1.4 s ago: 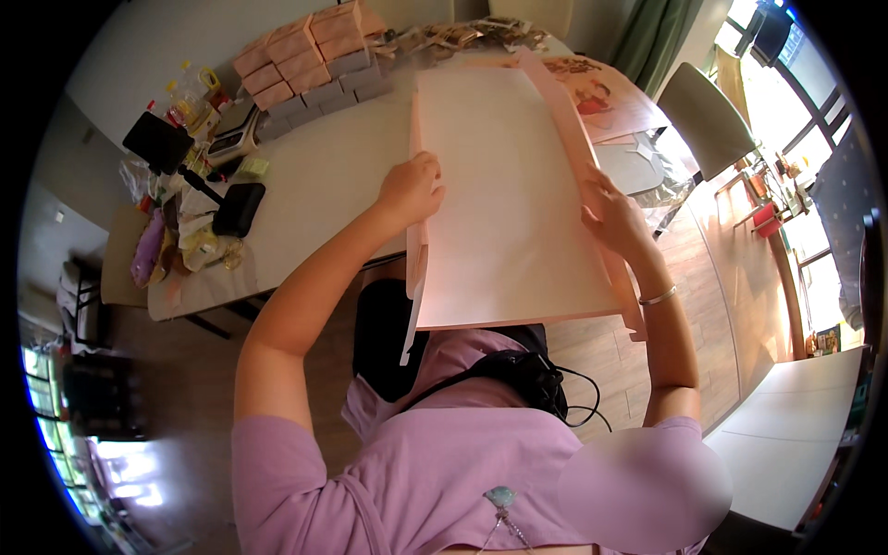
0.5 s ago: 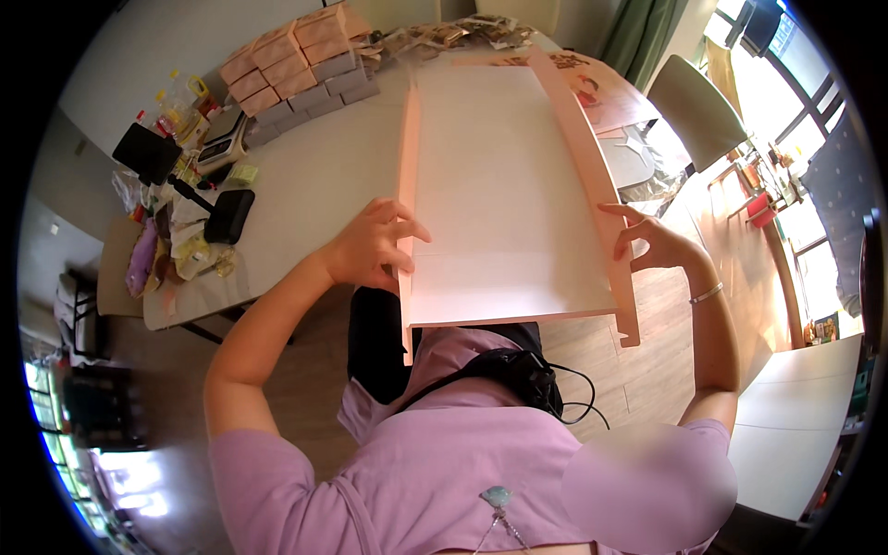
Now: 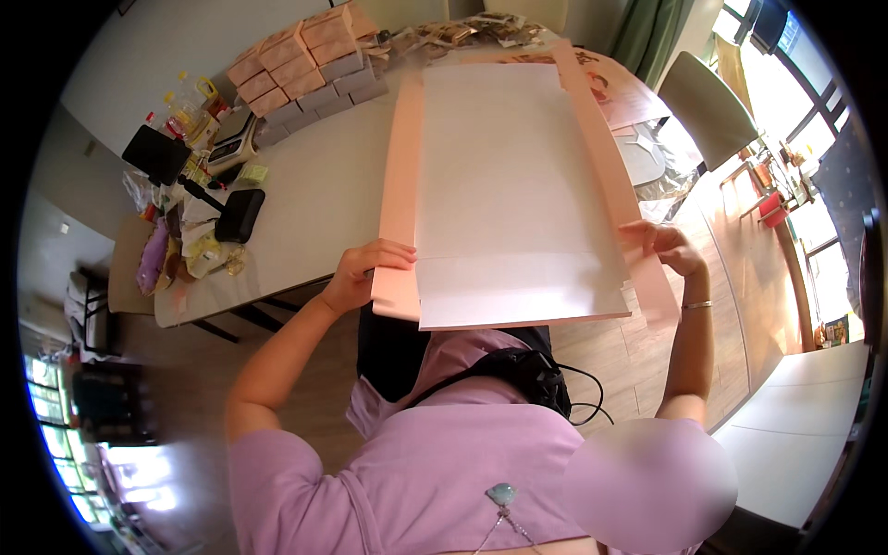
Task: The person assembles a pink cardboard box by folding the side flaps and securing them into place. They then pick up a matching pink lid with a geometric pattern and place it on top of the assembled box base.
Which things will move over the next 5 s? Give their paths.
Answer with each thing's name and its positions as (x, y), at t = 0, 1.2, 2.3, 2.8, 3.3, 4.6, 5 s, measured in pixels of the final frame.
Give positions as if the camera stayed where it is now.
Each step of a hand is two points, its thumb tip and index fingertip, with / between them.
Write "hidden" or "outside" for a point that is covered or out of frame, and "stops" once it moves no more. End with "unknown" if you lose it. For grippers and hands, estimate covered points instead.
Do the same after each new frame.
large pink cardboard box with white interior: (508, 178) (492, 167) (491, 163) (487, 164) (483, 167) (496, 183) (490, 175)
left hand: (404, 276)/(408, 270) (466, 246)/(456, 245) (458, 227)/(449, 232) (421, 189)/(394, 164) (402, 168)/(377, 171) (426, 181)/(433, 172) (407, 233)/(413, 224)
right hand: (650, 258)/(648, 256) (594, 232)/(600, 226) (555, 229)/(556, 220) (552, 223)/(559, 201) (581, 181)/(599, 171) (505, 300)/(507, 248) (516, 231)/(504, 212)

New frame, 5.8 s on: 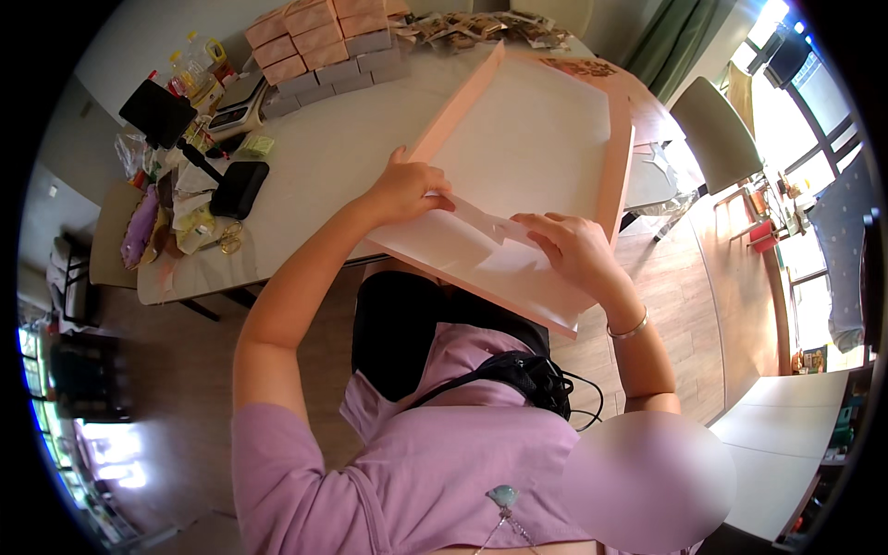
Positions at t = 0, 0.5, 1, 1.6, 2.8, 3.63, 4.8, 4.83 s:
left hand: (445, 207)/(440, 204) (457, 193)/(446, 188) (378, 166)/(401, 129) (387, 208)/(405, 190) (401, 234)/(420, 216) (436, 221)/(431, 222) stops
right hand: (535, 236)/(520, 222) (544, 219)/(532, 211) (533, 237)/(534, 231) (523, 244)/(536, 246) (625, 241)/(620, 217) (571, 236)/(566, 227) (562, 241)/(557, 234) (562, 240)/(557, 233)

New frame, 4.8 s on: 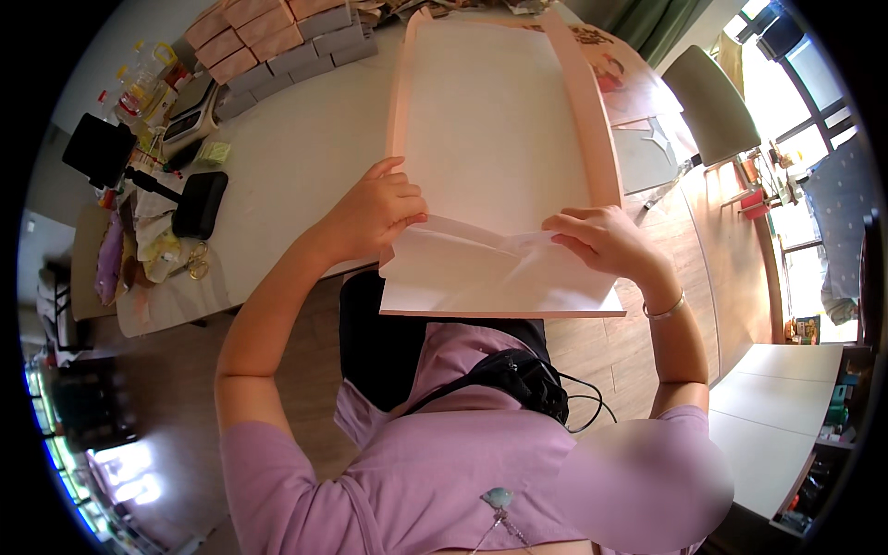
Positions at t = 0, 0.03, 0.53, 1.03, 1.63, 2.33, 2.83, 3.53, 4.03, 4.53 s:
large pink cardboard box with white interior: (495, 142) (496, 141) (497, 139) (498, 139) (496, 143) (497, 138) (503, 128) (509, 130) (513, 140) (502, 132)
left hand: (419, 216)/(414, 219) (419, 215)/(414, 218) (418, 201)/(416, 205) (425, 224)/(440, 206) (373, 270)/(431, 231) (405, 236)/(424, 211) (415, 234)/(421, 234) (411, 243)/(405, 239) (396, 241)/(400, 241) (396, 230)/(393, 224)
right hand: (558, 237)/(553, 230) (559, 236)/(553, 229) (558, 226)/(552, 213) (529, 219)/(544, 219) (532, 223)/(543, 222) (531, 228)/(542, 227) (529, 238)/(543, 234) (635, 253)/(619, 236) (626, 264)/(615, 240) (611, 277)/(605, 249)

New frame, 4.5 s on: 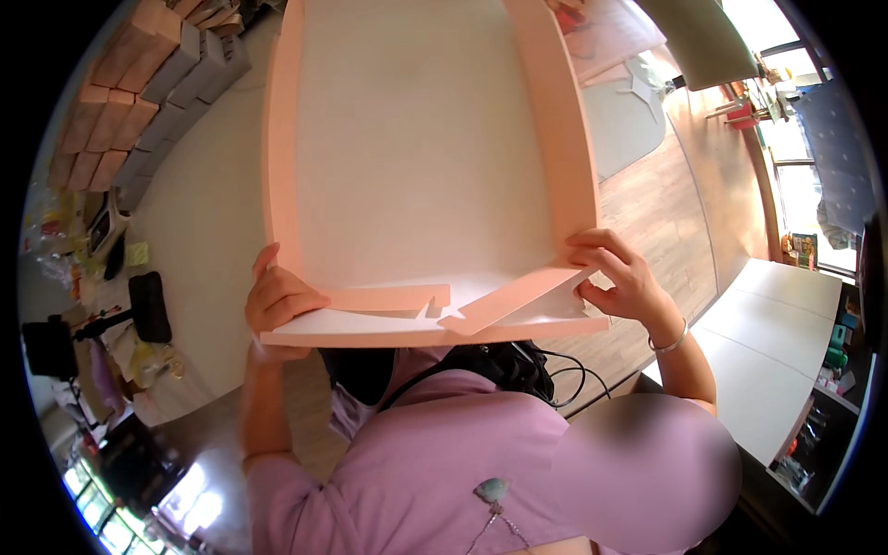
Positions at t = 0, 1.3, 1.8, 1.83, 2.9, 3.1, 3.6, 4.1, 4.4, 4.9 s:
large pink cardboard box with white interior: (419, 139) (406, 133) (404, 120) (405, 119) (409, 95) (407, 89) (402, 84) stops
left hand: (324, 310)/(320, 301) (314, 301)/(315, 299) (318, 286)/(317, 287) (317, 284)/(316, 285) (316, 259)/(269, 220) (300, 249)/(287, 216) (297, 225)/(293, 201) (291, 231)/(272, 201) (327, 270)/(314, 263) (315, 221)/(274, 169)
right hand: (584, 285)/(574, 261) (570, 274)/(525, 271) (564, 278)/(520, 263) (564, 278)/(519, 260) (547, 257)/(578, 196) (554, 243)/(591, 189) (572, 214)/(580, 176) (558, 228)/(560, 195) (556, 241)/(547, 242) (557, 197)/(548, 175)

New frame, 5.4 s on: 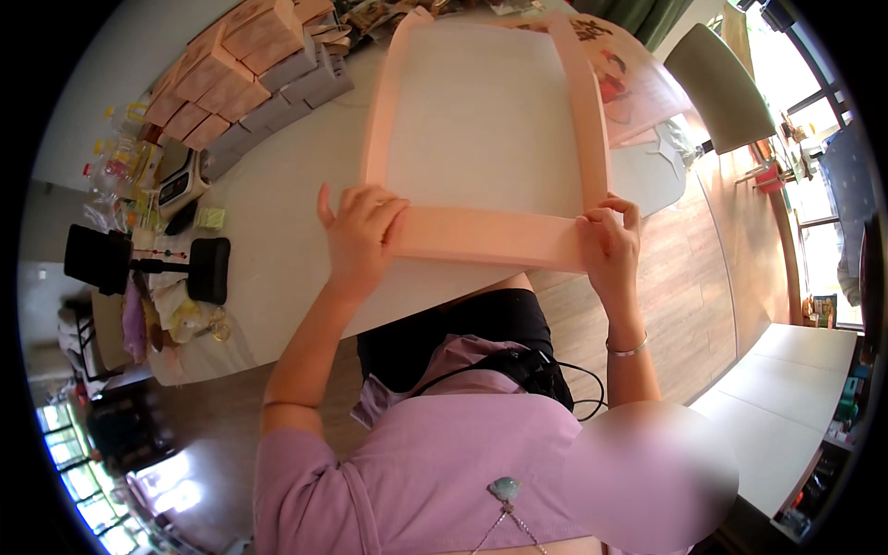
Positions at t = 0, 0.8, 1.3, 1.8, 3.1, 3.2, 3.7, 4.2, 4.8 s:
large pink cardboard box with white interior: (484, 130) (487, 127) (489, 132) (490, 132) (476, 160) (478, 160) (476, 154) (482, 155) (484, 161)
left hand: (409, 216)/(401, 200) (455, 267)/(424, 232) (448, 264)/(424, 244) (446, 266)/(416, 246) (457, 301)/(447, 295) (459, 304)/(448, 295) (466, 299)/(455, 284) (437, 297)/(418, 284) (446, 302)/(420, 288)
right hand: (585, 221)/(587, 217) (520, 230)/(537, 224) (540, 272)/(545, 255) (563, 270)/(569, 256) (588, 285)/(591, 288) (591, 287)/(594, 292) (593, 278)/(593, 282) (590, 285)/(589, 283) (556, 288)/(553, 279)

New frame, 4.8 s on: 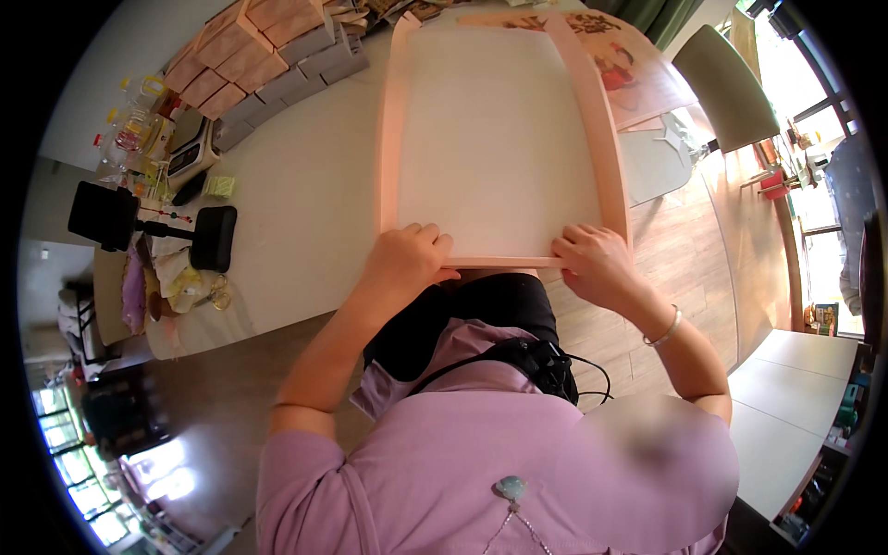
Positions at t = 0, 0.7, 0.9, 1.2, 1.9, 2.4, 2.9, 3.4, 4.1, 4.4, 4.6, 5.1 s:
large pink cardboard box with white interior: (495, 136) (506, 139) (513, 148) (503, 151) (537, 151) (512, 173) (502, 175) (509, 165) (500, 163) (508, 164) (498, 172) (497, 181)
left hand: (453, 275)/(428, 258) (437, 274)/(423, 262) (435, 278)/(428, 270) (409, 285)/(410, 280) (382, 136)/(390, 135) (359, 195)/(335, 161) (348, 219)/(333, 188) (361, 216)/(359, 195) (353, 237)/(347, 214) (349, 241)/(339, 210) (339, 220)/(328, 189) (330, 220)/(336, 192)
right hand: (564, 266)/(561, 255) (570, 274)/(566, 268) (583, 288)/(583, 285) (591, 304)/(588, 290) (592, 247)/(595, 245) (486, 275)/(486, 274) (417, 241)/(417, 226) (360, 160)/(368, 189) (340, 176)/(356, 197) (343, 174)/(367, 189) (366, 186)/(360, 158) (355, 210)/(344, 188)

